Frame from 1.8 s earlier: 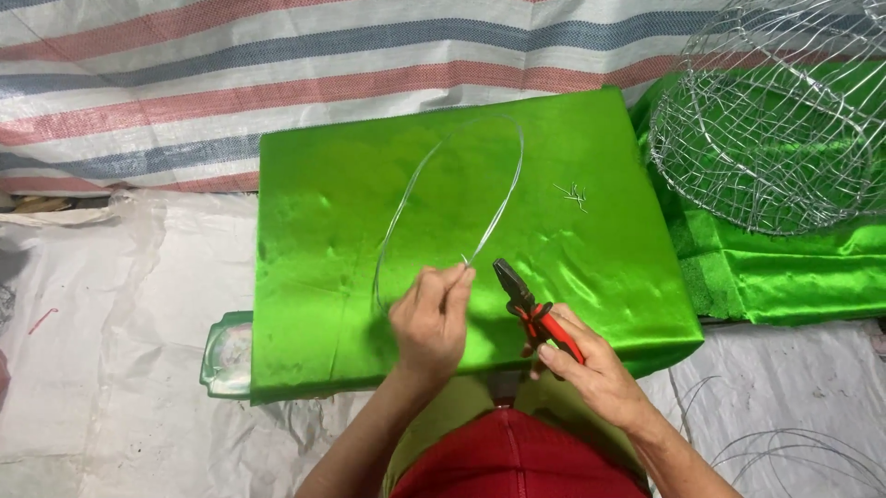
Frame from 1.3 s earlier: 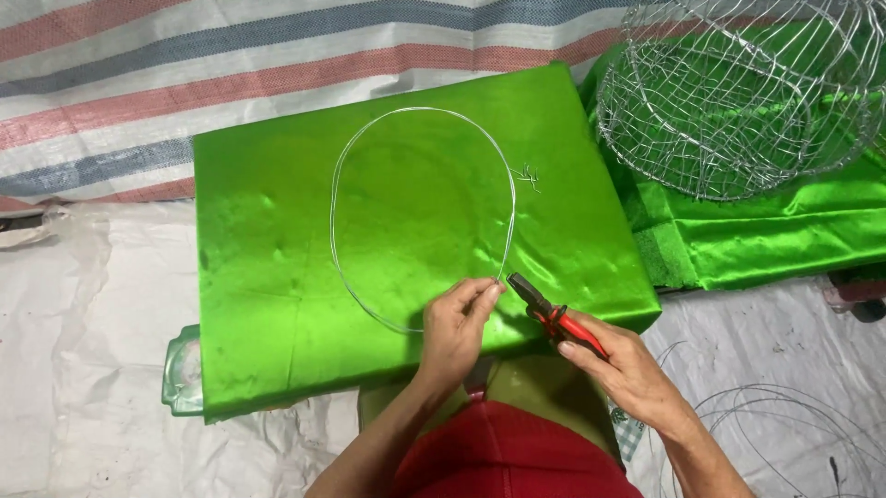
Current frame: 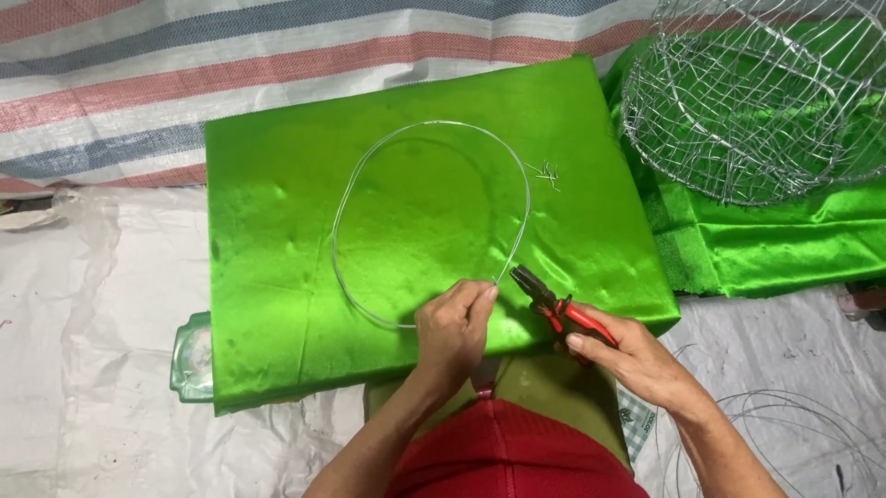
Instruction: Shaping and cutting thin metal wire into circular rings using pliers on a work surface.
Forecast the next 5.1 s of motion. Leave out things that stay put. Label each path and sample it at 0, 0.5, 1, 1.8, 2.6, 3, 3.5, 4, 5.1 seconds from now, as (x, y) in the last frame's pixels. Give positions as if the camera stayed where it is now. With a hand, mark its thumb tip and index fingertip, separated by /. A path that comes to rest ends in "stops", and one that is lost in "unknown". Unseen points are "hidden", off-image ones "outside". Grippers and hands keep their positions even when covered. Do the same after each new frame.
red and black pliers: (554, 308) (532, 311) (516, 288) (505, 306) (515, 336) (515, 348) (503, 407) (515, 385) (499, 309)
thin metal wire ring: (431, 224) (420, 229) (474, 239) (552, 374) (557, 374) (527, 390) (514, 405) (532, 359) (459, 215)
left hand: (489, 291)/(495, 296) (438, 296)/(447, 310) (399, 301)/(417, 326) (422, 335)/(422, 371) (435, 349)/(444, 377) (435, 359)/(442, 381) (431, 368)/(425, 398) (400, 311)/(425, 362) (403, 298)/(413, 302)
right hand: (569, 339)/(555, 331) (541, 337)/(520, 321) (520, 325)/(517, 272) (527, 319)/(515, 279) (524, 349)/(498, 315) (531, 364)/(504, 335) (529, 450)/(503, 443) (517, 437)/(483, 402) (497, 338)/(477, 303)

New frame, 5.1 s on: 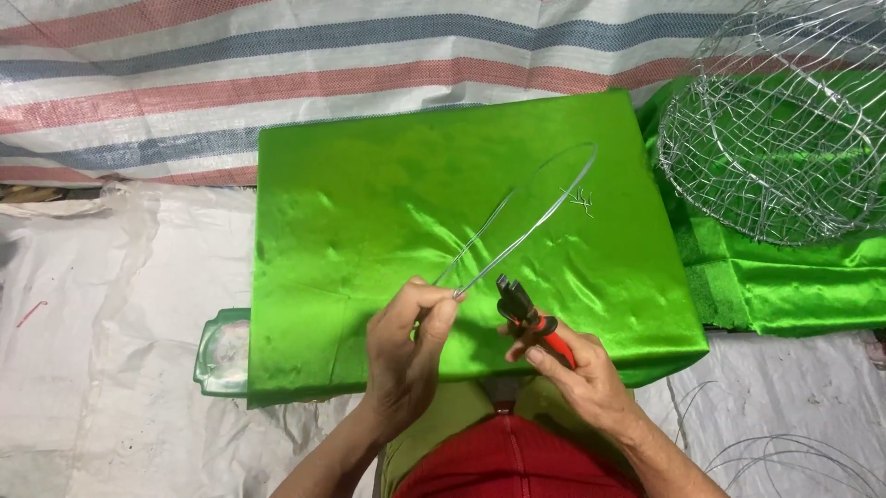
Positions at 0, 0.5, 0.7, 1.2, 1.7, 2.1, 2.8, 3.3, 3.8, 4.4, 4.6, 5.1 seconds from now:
red and black pliers: (533, 325) (521, 335) (522, 336) (536, 347) (529, 347) (541, 331) (533, 338) (533, 334) (532, 318) (535, 321) (548, 306) (588, 312)
thin metal wire ring: (505, 232) (517, 230) (518, 228) (518, 243) (501, 254) (497, 244) (503, 252) (511, 245) (519, 238) (490, 200) (490, 194) (467, 183)
left hand: (447, 307)/(454, 312) (475, 322)/(477, 334) (478, 323)/(477, 335) (487, 317)/(489, 332) (484, 322)/(481, 326) (481, 317)/(484, 326) (461, 325)/(440, 355) (459, 327)/(450, 355) (479, 321)/(474, 329) (495, 306)/(506, 319) (498, 291)/(512, 308) (513, 295)/(529, 295)
right hand: (530, 354)/(512, 318) (514, 364)/(500, 318) (516, 364)/(504, 315) (530, 376)/(520, 330) (534, 381)/(511, 370) (542, 354)/(529, 320) (547, 358)/(521, 337) (540, 350)/(517, 330) (551, 333)/(532, 307) (537, 347)/(523, 332) (549, 336)/(536, 316) (586, 346)/(569, 313)

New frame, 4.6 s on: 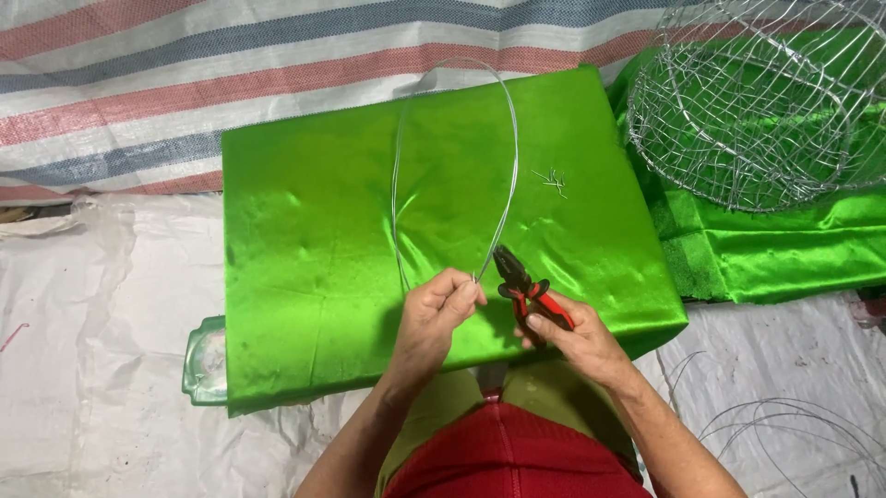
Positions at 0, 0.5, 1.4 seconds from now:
red and black pliers: (526, 292) (564, 295) (577, 300)
thin metal wire ring: (454, 183) (430, 173) (396, 240)
left hand: (469, 280)/(485, 297) (486, 284)/(502, 282) (451, 258)/(454, 248)
right hand: (529, 321)/(515, 303) (564, 329)/(546, 298) (575, 322)/(588, 279)

